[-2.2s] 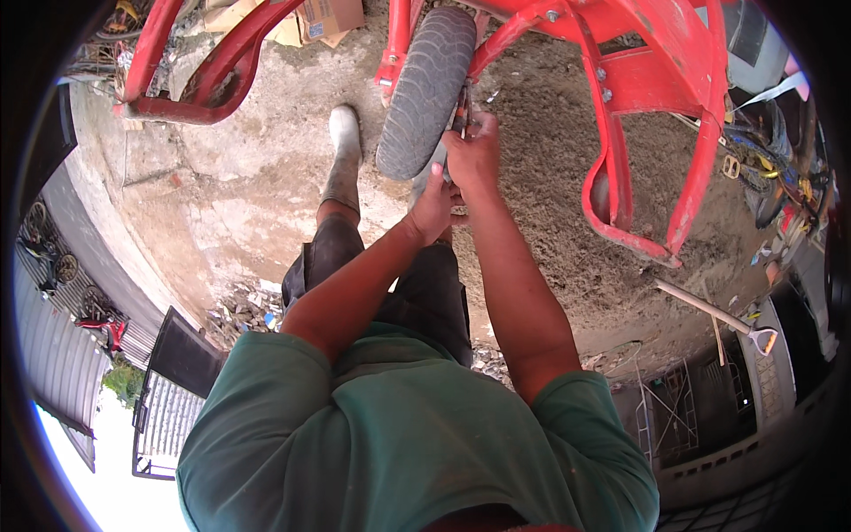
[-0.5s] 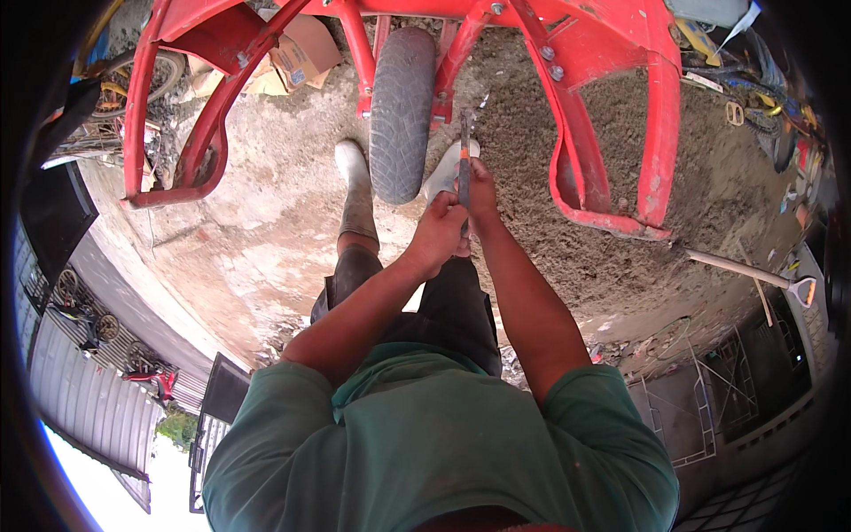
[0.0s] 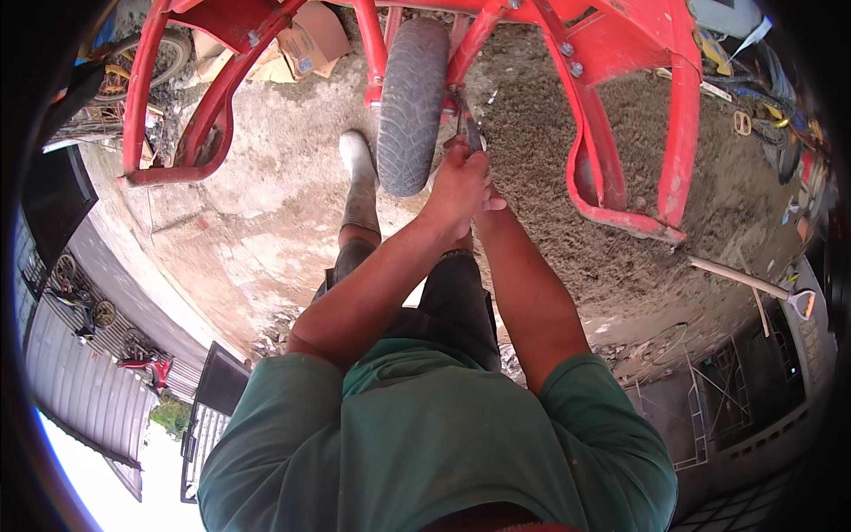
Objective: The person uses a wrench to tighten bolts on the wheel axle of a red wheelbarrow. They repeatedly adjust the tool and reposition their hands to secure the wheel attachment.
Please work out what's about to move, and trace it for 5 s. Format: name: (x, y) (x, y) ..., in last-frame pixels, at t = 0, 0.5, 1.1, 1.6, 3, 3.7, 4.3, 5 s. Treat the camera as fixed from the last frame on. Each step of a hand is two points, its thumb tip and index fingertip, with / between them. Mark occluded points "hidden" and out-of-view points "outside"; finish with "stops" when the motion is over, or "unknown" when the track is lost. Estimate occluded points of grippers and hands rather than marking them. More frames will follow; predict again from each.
pliers with grey and orange handles: (472, 133) (471, 129) (468, 132) (452, 143) (457, 138) (471, 138) (457, 135) (475, 133)
small silver wrench: (460, 124) (459, 119) (457, 120) (473, 111) hidden hidden (474, 108) (455, 119)
left hand: (486, 156)/(489, 158) (490, 149)/(490, 153) (487, 161)/(481, 162) (458, 177)/(461, 177) (466, 167)/(462, 166) (486, 156)/(471, 161) (465, 153)/(466, 166) (489, 160)/(476, 164)
right hand: (459, 141)/(452, 150) (455, 146)/(448, 152) (451, 143)/(446, 147) (475, 130)/(478, 135) (450, 139)/(447, 144) (464, 138)/(459, 145) (477, 133)/(481, 133) (457, 155)/(447, 156)

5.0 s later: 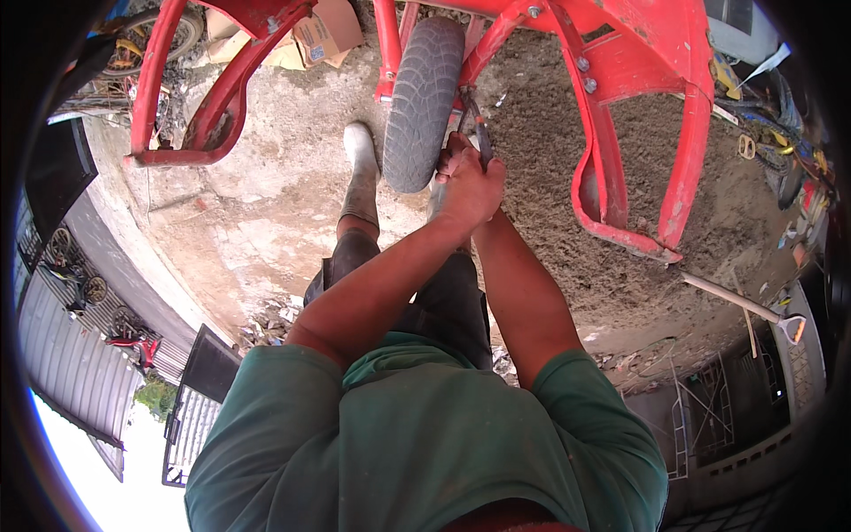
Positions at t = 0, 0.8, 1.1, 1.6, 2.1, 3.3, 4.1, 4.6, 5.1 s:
pliers with grey and orange handles: (483, 136) (480, 136) (467, 144) (486, 139) (481, 138) (479, 149) (476, 150) (471, 145) (500, 192)
small silver wrench: (463, 120) (464, 120) (488, 111) (471, 122) (465, 121) (461, 156) hidden hidden (474, 224)
left hand: (495, 163)/(481, 166) (487, 169)/(474, 161) (470, 176)/(463, 178) (498, 165)/(484, 158) (500, 174)/(467, 156) (461, 192)/(454, 191) (472, 170)/(484, 170) (474, 168)/(479, 171) (488, 234)/(476, 220)
right hand: (462, 155)/(452, 155) (456, 150)/(448, 151) (484, 133)/(491, 132) (469, 149)/(455, 152) (463, 141)/(445, 146) (465, 145)/(463, 122) (456, 130)/(452, 124) (479, 140)/(475, 145) (495, 187)/(495, 192)

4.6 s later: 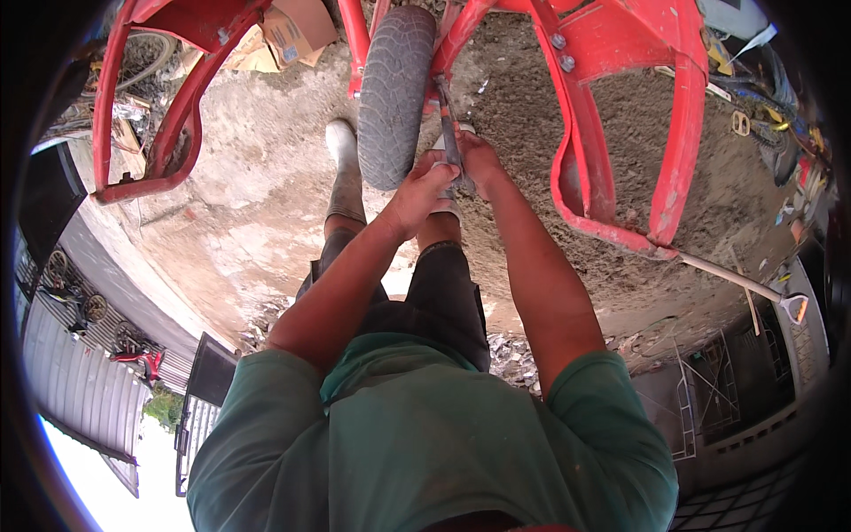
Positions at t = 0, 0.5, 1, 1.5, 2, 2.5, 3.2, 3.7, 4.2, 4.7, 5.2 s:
pliers with grey and orange handles: (449, 136) (488, 183) (471, 228) (479, 259) (277, 258) (282, 238) (291, 231) (300, 220) (324, 90) (334, 80) (344, 69)
rusty pliers with orange handles: hidden hidden hidden hidden hidden hidden hidden (459, 25) (507, 147) (429, 220) (446, 158)
small silver wrench: hidden (456, 218) (446, 216) (438, 215) (430, 214) (486, 50) hidden hidden hidden hidden hidden
left hand: (451, 160)/(458, 162) (471, 227)/(458, 214) (430, 214)/(427, 204) (425, 234)/(418, 242) (312, 246)/(313, 243) (305, 251)/(305, 243) (302, 251)/(303, 245) (311, 237)/(306, 233) (330, 103)/(308, 93) (412, 223)/(412, 225) (432, 180)/(440, 197)
right hand: (457, 130)/(454, 135) (478, 177)/(478, 182) (426, 235)/(438, 217) (391, 267)/(409, 234) (425, 212)/(431, 213) (467, 53)/(483, 43) (431, 32)/(434, 35) (474, 40)/(481, 41) (539, 119)/(533, 119) (461, 175)/(460, 183) (450, 191)/(448, 189)

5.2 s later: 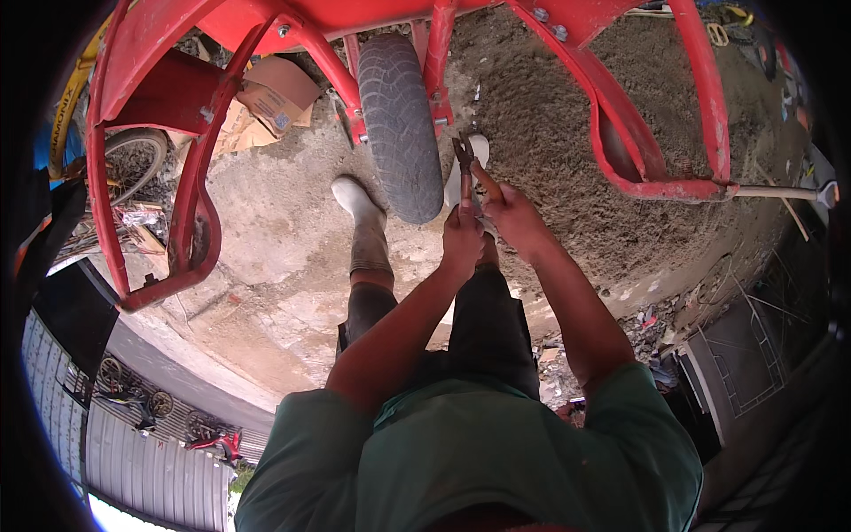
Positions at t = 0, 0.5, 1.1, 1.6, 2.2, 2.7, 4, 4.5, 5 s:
rusty pliers with orange handles: (471, 173) (462, 136) (455, 128) (457, 149) (452, 139) (454, 131) (460, 145) (457, 142) (451, 147)
left hand: (465, 199)/(478, 213) (464, 171)/(483, 177) (464, 159)/(475, 161) (474, 163)/(464, 157) (455, 167)/(486, 166) (455, 180)/(473, 180) (490, 172)/(488, 181) (478, 170)/(491, 179) (449, 174)/(498, 170)
right hand: (487, 204)/(483, 203) (478, 164)/(477, 164) (466, 145)/(465, 146) (444, 141)/(444, 135) (444, 133)/(460, 137) (468, 135)/(469, 128) (453, 152)/(445, 144) (451, 147)/(449, 146) (438, 137)/(464, 132)

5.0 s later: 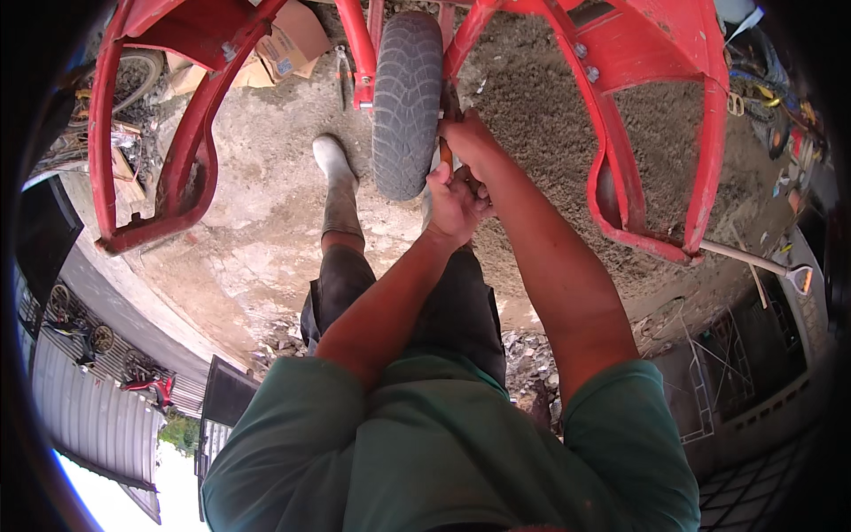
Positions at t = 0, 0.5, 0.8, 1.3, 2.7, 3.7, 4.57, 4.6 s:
rusty pliers with orange handles: (448, 133) (452, 124) (457, 131) (468, 145) (370, 248) (357, 238) (352, 237) (351, 238)
left hand: (440, 159)/(488, 167) (437, 156)/(477, 151) (433, 157)/(466, 164) (458, 156)/(487, 154) (360, 286)/(350, 250) (347, 278)/(340, 246) stops
right hand: (438, 120)/(464, 122) (444, 116)/(473, 115) (448, 116)/(444, 121) (448, 117)/(467, 103) (456, 80)/(454, 87) (453, 102)/(452, 83) (453, 115)/(454, 102) (448, 115)/(449, 102)

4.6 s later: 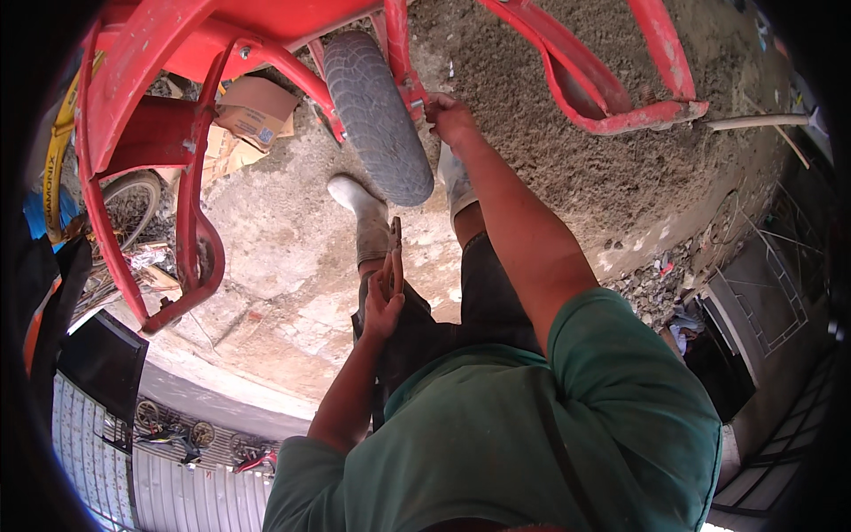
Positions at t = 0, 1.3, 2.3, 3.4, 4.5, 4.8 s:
pliers with grey and orange handles: (323, 120) (323, 120) (323, 120) (323, 120) (329, 109) (335, 107)
rusty pliers with orange handles: (394, 258) (391, 257) (375, 250) (339, 224) (286, 169) (285, 172)
left hand: (401, 295)/(384, 270) (396, 294)/(383, 272) (395, 283)/(375, 260) (338, 244)/(337, 242) (287, 181)/(285, 175) (284, 187)/(279, 179)
right hand: (430, 109)/(425, 98) (425, 104)/(424, 101) (392, 253)/(397, 257) (362, 226)/(371, 217) (330, 140)/(339, 111) (342, 130)/(342, 109)

